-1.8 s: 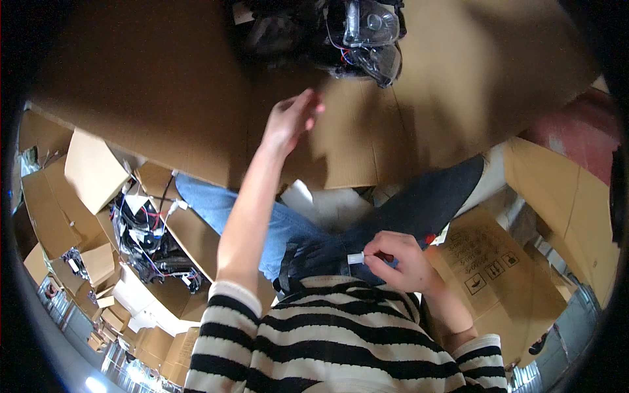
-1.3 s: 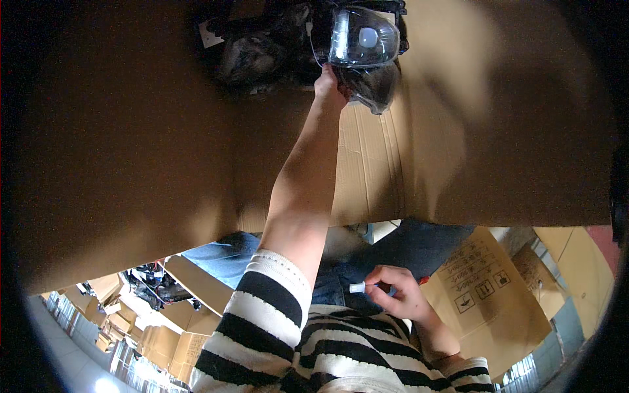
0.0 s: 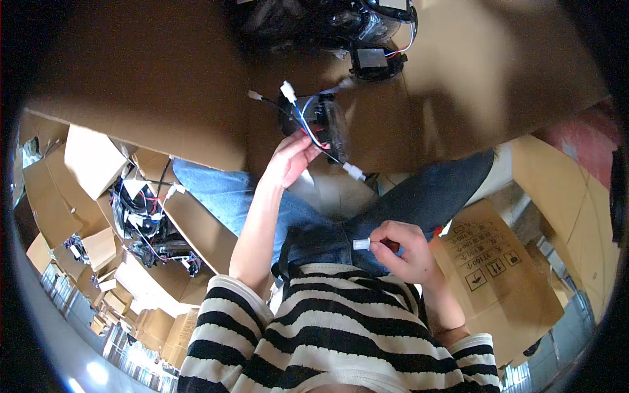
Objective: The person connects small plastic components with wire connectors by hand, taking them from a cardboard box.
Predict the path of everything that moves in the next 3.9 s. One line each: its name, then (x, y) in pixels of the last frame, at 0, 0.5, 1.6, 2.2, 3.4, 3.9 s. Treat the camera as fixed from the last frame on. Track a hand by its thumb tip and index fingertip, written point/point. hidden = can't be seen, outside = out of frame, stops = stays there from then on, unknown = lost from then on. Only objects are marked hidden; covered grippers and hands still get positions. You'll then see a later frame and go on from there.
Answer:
small white test plug: (362, 245) (355, 253) (354, 223) (355, 226) (266, 292) (260, 285)
black lamp with clear lens and wires: (303, 116) (272, 111) (284, 73) (285, 81) (248, 214) (240, 222)
black lamp with clear lens and wires: (333, 130) (307, 117) (334, 64) stops
left hand: (297, 130)/(314, 123) (282, 127)/(287, 134) (285, 86)/(268, 72) (307, 105)/(307, 104) (239, 259)/(233, 244) (247, 284)/(255, 276)
right hand: (373, 246)/(374, 243) (366, 254)/(367, 252) (367, 226)/(368, 223) (369, 228)/(370, 226) (278, 292)/(277, 289) (268, 281)/(264, 278)

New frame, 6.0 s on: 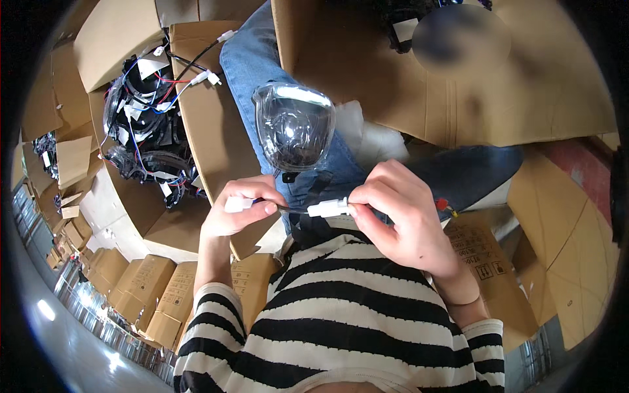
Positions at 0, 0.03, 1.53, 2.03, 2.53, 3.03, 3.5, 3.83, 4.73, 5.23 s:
black lamp with clear lens and wires: (294, 128) (295, 126) (214, 246) stops
left hand: (274, 211)/(279, 208) (276, 210)/(280, 208) (234, 193)/(227, 192) stops
right hand: (358, 208)/(364, 206) (356, 208)/(363, 206) (444, 114)/(450, 117) (448, 112)/(450, 106) (446, 129)/(449, 120) (446, 132)/(448, 128) (447, 123)/(449, 118) (448, 118)/(452, 117) (449, 126)/(452, 122) (447, 133)/(450, 131)

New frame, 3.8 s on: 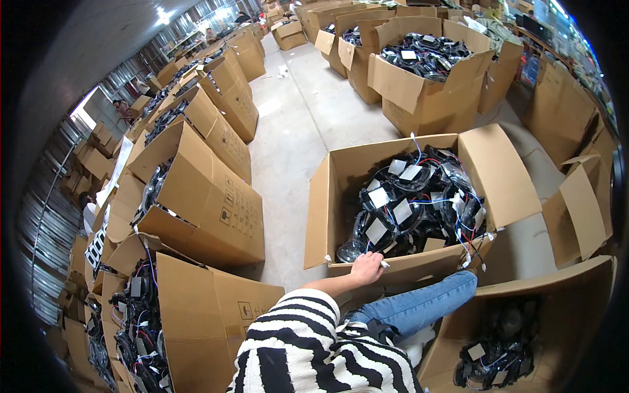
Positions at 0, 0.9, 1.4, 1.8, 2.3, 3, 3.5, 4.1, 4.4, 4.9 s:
black lamp with clear lens and wires: (351, 251) (352, 251) (352, 251) (354, 251) (354, 251) (354, 250) (357, 253) (361, 255) (383, 255) (428, 254)
left hand: (382, 269)/(380, 260) (382, 269)/(381, 261) (380, 268)/(379, 260) (381, 268)/(379, 260) (381, 268)/(379, 261) (380, 268)/(378, 260) (375, 269)/(373, 259) (370, 265)/(368, 255) (364, 262)/(363, 251) (428, 286)/(434, 284)

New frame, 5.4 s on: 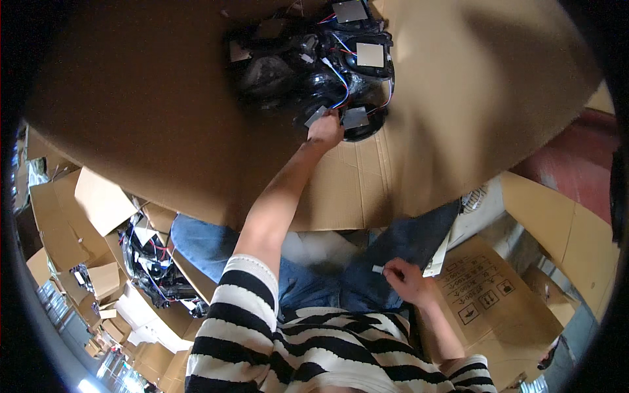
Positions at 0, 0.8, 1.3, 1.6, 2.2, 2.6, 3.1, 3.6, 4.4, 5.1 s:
small white test plug: (377, 269) (360, 335) (308, 361) (284, 356) (272, 339) (276, 336) (289, 347) (280, 353) (286, 344) (326, 320)
black lamp with clear lens and wires: (316, 116) (294, 211) (289, 282) (289, 284) (293, 278) (296, 276) (298, 277) (298, 272) (301, 267) (280, 283)
left hand: (341, 127)/(335, 111) (281, 232)/(287, 235) (260, 319)/(262, 301) (261, 329)/(258, 315) (267, 327)/(257, 318) (272, 327)/(263, 315) (253, 334)/(247, 322) (256, 345)/(263, 345) (260, 345)/(266, 345) (205, 379)/(214, 371)
right hand: (386, 272)/(385, 270) (369, 334)/(372, 331) (317, 364)/(315, 362) (291, 356)/(288, 354) (278, 340)/(281, 340) (282, 338)/(286, 337) (296, 347)/(297, 348) (287, 351)/(286, 350) (296, 343)/(297, 343) (334, 322)/(335, 323)

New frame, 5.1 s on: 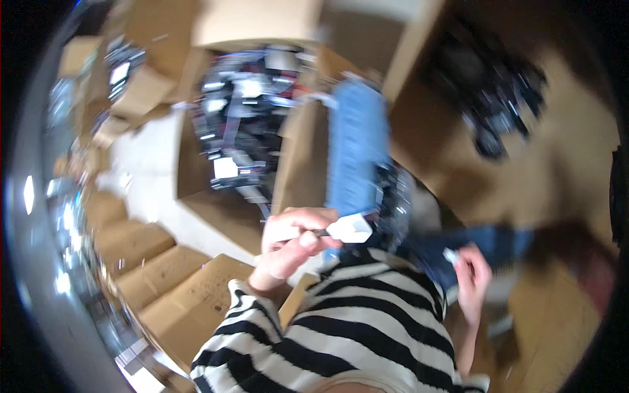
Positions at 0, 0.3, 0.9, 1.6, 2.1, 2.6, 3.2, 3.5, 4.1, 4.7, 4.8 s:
small white test plug: (450, 255) (439, 244) (443, 231) (434, 246) (427, 257) (440, 259) (452, 259) (451, 261) (441, 309) (365, 255) (355, 247)
black lamp with clear lens and wires: (391, 206) (277, 164) (264, 186) (253, 206) stops
black lamp with clear lens and wires: (489, 143) (489, 143) (489, 143) (489, 143) (489, 143) (489, 143) (478, 151) (495, 160) (408, 191) (386, 190) (386, 189)
left hand: (306, 241)/(329, 237) (195, 250)/(201, 230) (184, 250)/(168, 245) unknown
right hand: (458, 260)/(457, 262) (447, 245)/(445, 249) (448, 230)/(448, 233) (437, 247)/(439, 248) (433, 261)/(434, 259) (445, 265)/(444, 263) (458, 265)/(455, 265) (456, 266)/(453, 263) (446, 311)/(449, 310) (378, 258)/(381, 256) (368, 250)/(371, 247)

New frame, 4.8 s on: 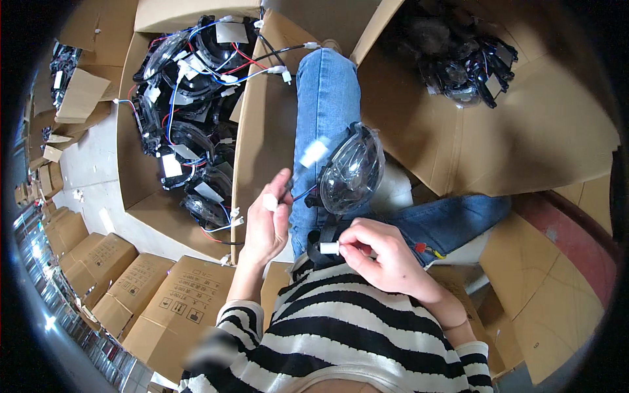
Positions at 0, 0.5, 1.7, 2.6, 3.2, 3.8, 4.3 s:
small white test plug: (329, 249) (313, 229) (393, 237) (403, 242) (425, 247) (444, 227) (447, 221)
black lamp with clear lens and wires: (350, 171) (353, 165) (371, 166) (380, 168) (124, 142) hidden hidden
left hand: (285, 200)/(283, 173) (304, 206)/(308, 180) (316, 234)/(329, 229) (331, 243)/(342, 237) (64, 146)/(75, 148) (486, 83)/(487, 88) (489, 78)/(484, 82)
right hand: (345, 249)/(347, 245) (331, 231)/(332, 230) (401, 234)/(401, 232) (413, 243)/(416, 241) (431, 250)/(434, 248) (449, 233)/(449, 232) (453, 225)/(451, 225)

